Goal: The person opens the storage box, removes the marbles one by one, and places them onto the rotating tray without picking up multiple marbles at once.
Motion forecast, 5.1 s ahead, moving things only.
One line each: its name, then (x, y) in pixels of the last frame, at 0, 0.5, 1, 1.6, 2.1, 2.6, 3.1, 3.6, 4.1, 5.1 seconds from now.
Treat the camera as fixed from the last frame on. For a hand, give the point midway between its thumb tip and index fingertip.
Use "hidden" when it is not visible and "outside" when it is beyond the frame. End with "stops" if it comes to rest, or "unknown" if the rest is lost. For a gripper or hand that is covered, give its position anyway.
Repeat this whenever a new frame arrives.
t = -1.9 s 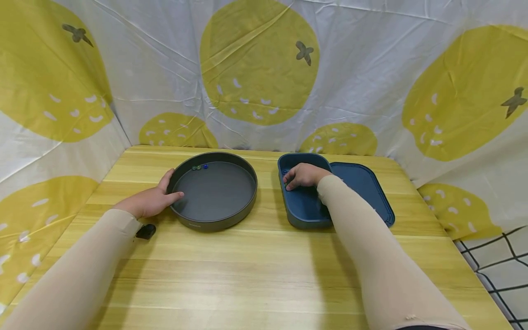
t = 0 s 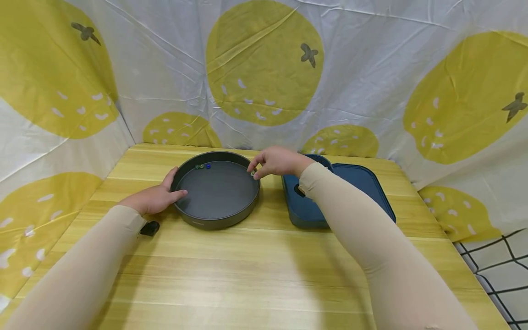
green glass marble: (252, 174) (200, 169) stops
blue glass marble: hidden hidden hidden hidden hidden hidden hidden hidden (289, 171) (255, 172)
right hand: (256, 175) (253, 173) (293, 166) (300, 173) (296, 180) (292, 184) (293, 185) (293, 185) (293, 173) (261, 172)

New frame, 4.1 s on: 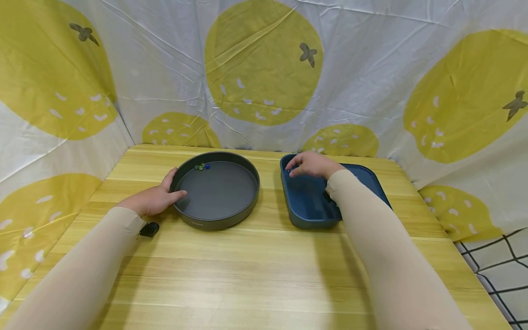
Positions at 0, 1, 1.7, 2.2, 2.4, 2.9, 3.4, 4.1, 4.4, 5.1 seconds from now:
blue glass marble: (289, 171) (251, 173) (241, 179) (239, 179) (239, 180) (201, 172) stops
right hand: (293, 173) (261, 172) (250, 178) (248, 180) (246, 180) (256, 171) (293, 164) (304, 169) (303, 170) (302, 174)

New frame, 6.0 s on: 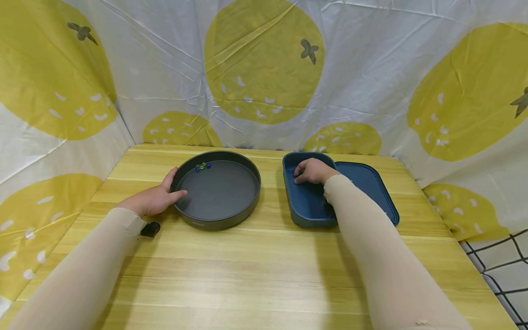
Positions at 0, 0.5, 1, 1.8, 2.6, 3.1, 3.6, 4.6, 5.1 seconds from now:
blue glass marble: hidden hidden hidden hidden (291, 178) (290, 178) (291, 165) (247, 172) (193, 175)
right hand: (301, 180) (303, 176) (299, 175) (294, 176) (293, 179) (294, 179) (295, 166) (251, 173) (268, 161)

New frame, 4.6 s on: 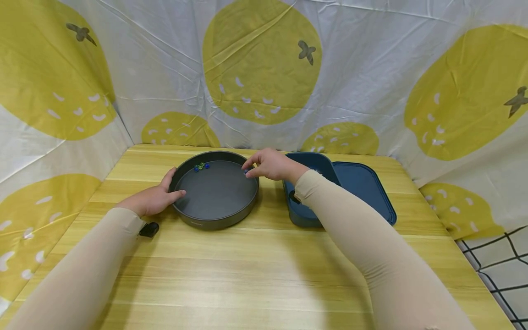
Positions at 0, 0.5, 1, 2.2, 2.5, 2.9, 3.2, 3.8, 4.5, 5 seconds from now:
blue glass marble: (245, 171) (195, 171) stops
right hand: (249, 173) (266, 161) (298, 164) (301, 177) (296, 179) (292, 182) stops

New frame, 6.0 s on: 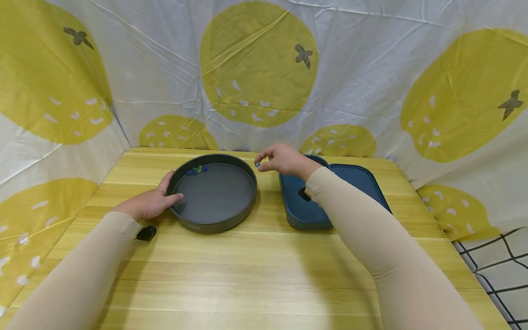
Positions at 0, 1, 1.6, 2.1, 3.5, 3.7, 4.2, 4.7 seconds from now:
blue glass marble: (257, 164) (197, 174) stops
blue glass marble: hidden hidden hidden hidden hidden (287, 180) (286, 176) (285, 166)
right hand: (261, 166) (243, 169) (295, 169) (297, 176) (289, 183) (289, 183) (290, 178) (289, 167)

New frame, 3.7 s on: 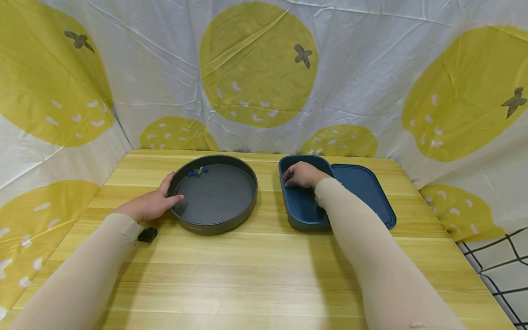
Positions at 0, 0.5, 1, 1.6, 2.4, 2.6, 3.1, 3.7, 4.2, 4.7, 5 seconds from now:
blue glass marble: (285, 181) (285, 177) (282, 166) (245, 172) (207, 206) stops
right hand: (290, 184) (290, 179) (289, 167) (254, 172) (245, 174) (266, 168) (300, 167) (301, 169) (299, 172) (298, 185) (294, 184)

